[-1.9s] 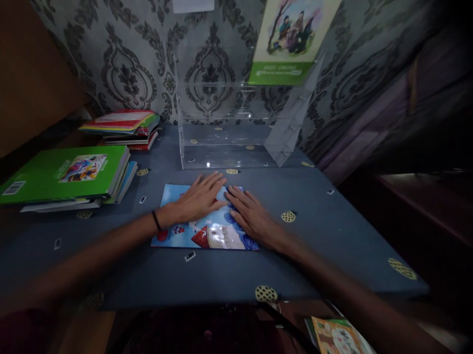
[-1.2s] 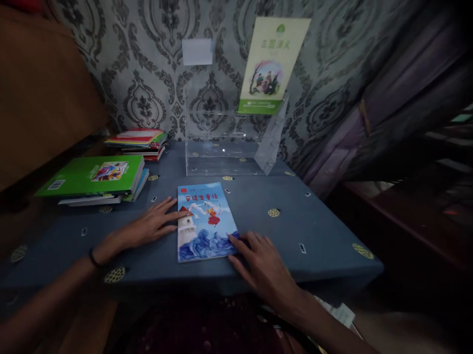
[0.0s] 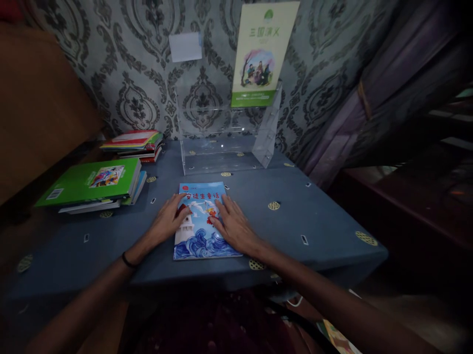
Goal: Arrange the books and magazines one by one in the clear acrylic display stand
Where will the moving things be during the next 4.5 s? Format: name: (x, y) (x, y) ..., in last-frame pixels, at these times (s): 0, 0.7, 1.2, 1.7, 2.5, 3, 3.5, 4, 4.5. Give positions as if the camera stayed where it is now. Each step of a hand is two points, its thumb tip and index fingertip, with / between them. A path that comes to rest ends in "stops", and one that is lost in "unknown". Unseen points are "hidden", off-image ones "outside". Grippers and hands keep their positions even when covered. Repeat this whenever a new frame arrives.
blue fairy-tale book: (205, 219) (214, 206) (214, 189) (197, 213) (195, 225) (198, 222) (199, 219) (199, 220) (198, 215)
left hand: (188, 208)/(187, 195) (196, 186)/(194, 183) (192, 169)/(192, 166) (198, 175)/(198, 186) (194, 197)/(201, 194) (191, 192)/(199, 190) (184, 203)/(190, 194) (213, 214)/(219, 203) (227, 243)/(236, 229)
right hand: (210, 219)/(213, 202) (229, 194)/(224, 189) (236, 176)/(235, 167) (229, 188)/(226, 194) (216, 198)/(206, 193) (215, 190)/(204, 186) stops

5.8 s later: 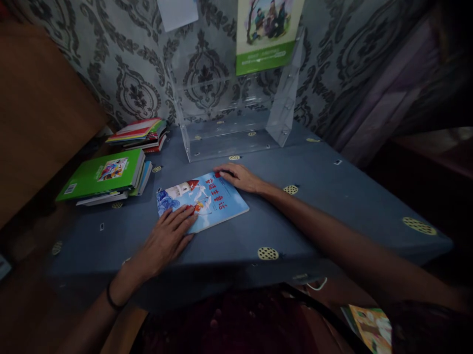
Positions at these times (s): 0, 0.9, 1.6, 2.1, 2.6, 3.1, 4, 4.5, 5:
left hand: (192, 234)/(199, 217) (211, 225)/(225, 216) (226, 215)/(243, 207) (222, 210)/(246, 209) (211, 225)/(228, 218) (162, 230)/(180, 226) (155, 208)/(163, 201) (161, 202)/(165, 203) (199, 193)/(202, 186)
right hand: (220, 174)/(212, 170) (219, 174)/(212, 171) (220, 174)/(213, 173) (220, 174)/(211, 173) (219, 180)/(211, 175) (209, 185)/(202, 182) (171, 244)/(161, 236) (235, 229)/(216, 209) (255, 221)/(238, 204)

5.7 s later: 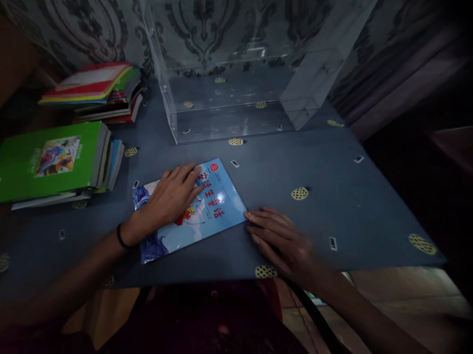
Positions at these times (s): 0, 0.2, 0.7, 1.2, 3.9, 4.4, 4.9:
blue fairy-tale book: (188, 206) (187, 212) (178, 241) (193, 205) hidden hidden (227, 157)
left hand: (203, 186)/(201, 170) (201, 185)/(190, 171) (191, 186)/(176, 191) (104, 104)/(150, 140) unknown
right hand: (255, 235)/(243, 231) (254, 236)/(242, 231) (241, 235)/(238, 227) (246, 175)/(219, 170) unknown

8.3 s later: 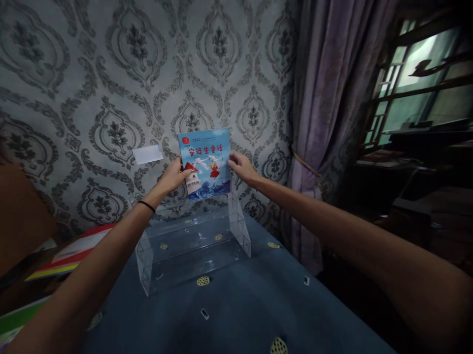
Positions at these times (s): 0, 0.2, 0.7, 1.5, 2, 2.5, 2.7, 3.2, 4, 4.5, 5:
bright green picture book: (18, 325) (18, 325) (18, 325) (18, 325) (18, 325) (18, 325) (18, 325) outside outside outside outside
left hand: (192, 171)/(189, 165) (193, 173)/(194, 169) (195, 173)/(194, 170) (192, 163)/(188, 170) (170, 171)/(170, 170) (122, 286)/(129, 280) (104, 311)/(113, 303) outside outside outside outside
right hand: (227, 162)/(224, 160) (225, 161)/(225, 165) (225, 161)/(225, 166) (231, 150)/(224, 164) (247, 150)/(238, 158) outside outside outside outside outside/(123, 331) outside/(128, 324)

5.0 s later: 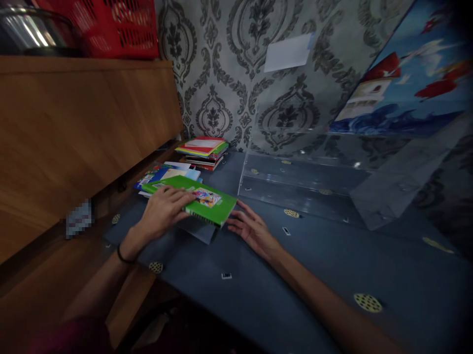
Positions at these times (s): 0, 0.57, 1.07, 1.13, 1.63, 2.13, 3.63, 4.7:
bright green picture book: (192, 197) (184, 175) (146, 161) (141, 158) (146, 128) (216, 209) (271, 238) (293, 203)
thin grey sheet: (198, 230) (185, 215) (171, 225) (169, 225) (174, 187) stops
left hand: (193, 212)/(196, 198) (192, 173)/(188, 171) (176, 165)/(175, 171) (174, 163)/(172, 169) (163, 138)/(166, 140) (230, 227)/(236, 224) (243, 281)/(258, 247) unknown
right hand: (237, 213)/(234, 201) (214, 216)/(217, 219) (191, 219)/(199, 223) (188, 218)/(195, 223) (191, 188)/(197, 193) (255, 194)/(236, 200) (289, 226)/(285, 216) (286, 229)/(271, 217)

